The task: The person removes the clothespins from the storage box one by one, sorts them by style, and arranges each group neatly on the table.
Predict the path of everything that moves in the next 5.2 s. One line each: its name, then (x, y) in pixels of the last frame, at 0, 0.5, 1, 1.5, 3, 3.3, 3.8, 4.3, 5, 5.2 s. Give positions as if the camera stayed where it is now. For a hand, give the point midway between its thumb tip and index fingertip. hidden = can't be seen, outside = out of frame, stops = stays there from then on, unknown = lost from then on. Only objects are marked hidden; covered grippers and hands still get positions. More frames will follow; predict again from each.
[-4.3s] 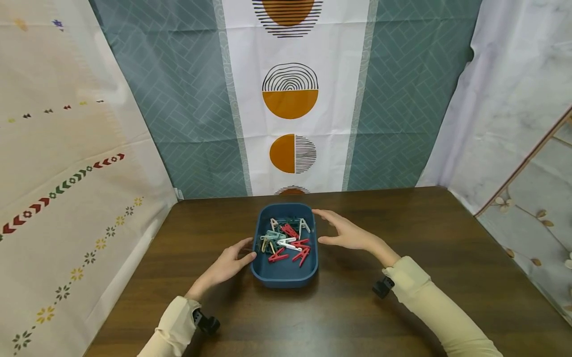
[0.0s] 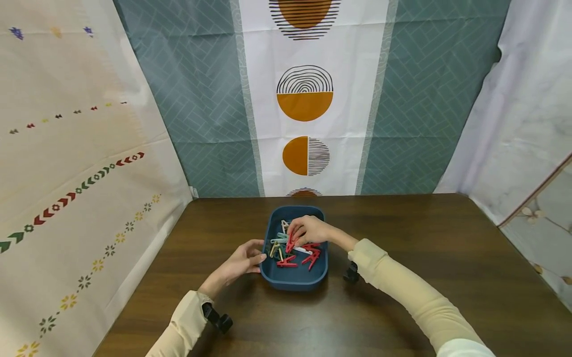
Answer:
red clothespin: (290, 244) (300, 231) (327, 222) (356, 225) hidden hidden (354, 231) stops
right hand: (289, 240) (301, 232) (327, 226) (351, 228) (329, 221) (316, 224) (298, 235) (290, 245) (287, 261) (287, 263)

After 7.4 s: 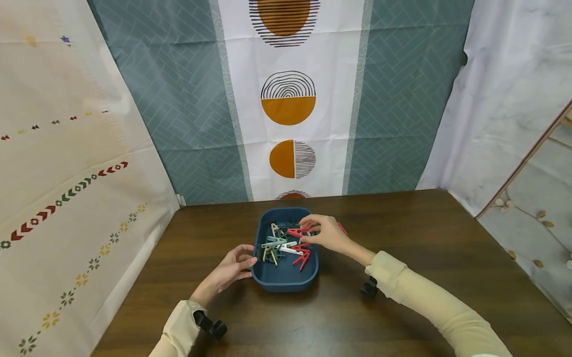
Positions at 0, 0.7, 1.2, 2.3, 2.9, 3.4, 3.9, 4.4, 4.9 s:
red clothespin: (299, 232) (328, 221) (343, 218) (356, 224) (351, 228) stops
right hand: (298, 231) (325, 222) (341, 219) (354, 225) (351, 224) (332, 219) (314, 226) (301, 235) (293, 247)

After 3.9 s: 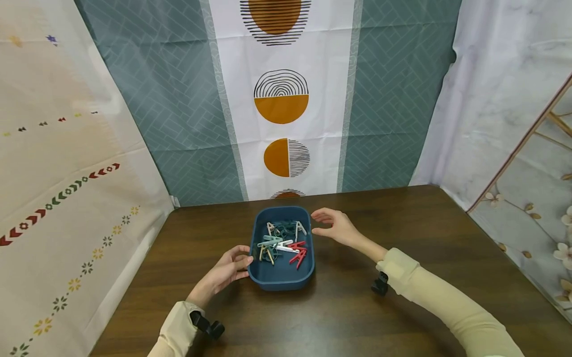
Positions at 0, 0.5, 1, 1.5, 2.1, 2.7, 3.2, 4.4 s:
red clothespin: (298, 246) (298, 246) (298, 246) (294, 246) (291, 251) (289, 256) (289, 255) (300, 238)
right hand: (309, 224) (297, 233) (289, 245) (288, 249) (281, 252) (284, 260) (283, 261) (290, 241)

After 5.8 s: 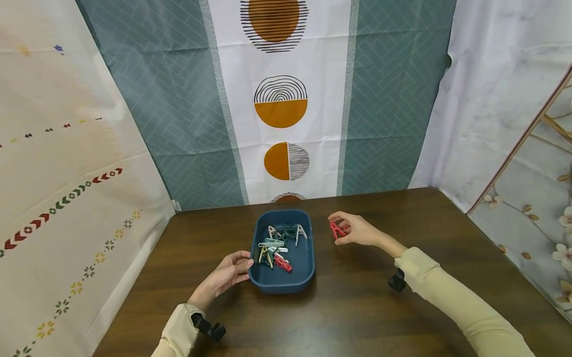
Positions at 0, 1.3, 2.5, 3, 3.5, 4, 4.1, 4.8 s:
red clothespin: (338, 230) (359, 223) stops
right hand: (330, 231) (350, 223) (344, 218) (319, 223) (300, 235) (286, 252) (283, 255) (275, 266)

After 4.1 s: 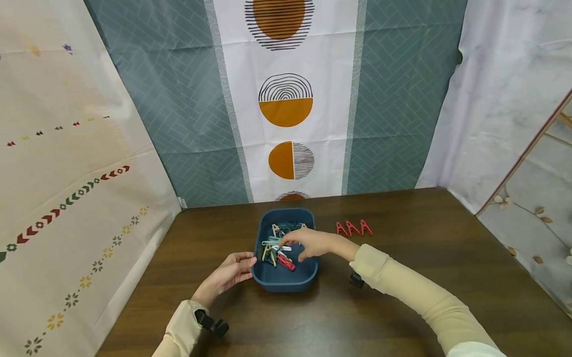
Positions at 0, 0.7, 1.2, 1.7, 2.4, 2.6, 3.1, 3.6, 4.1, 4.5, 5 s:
red clothespin: (287, 263) (287, 260) (284, 259) (282, 271) (282, 273) (283, 272) (287, 264) (298, 250) (312, 240) (324, 235) (342, 230)
right hand: (286, 255) (278, 265) (276, 263) (282, 270) (276, 278) (277, 278) (280, 268) (291, 255) (304, 243) (316, 238) (336, 231)

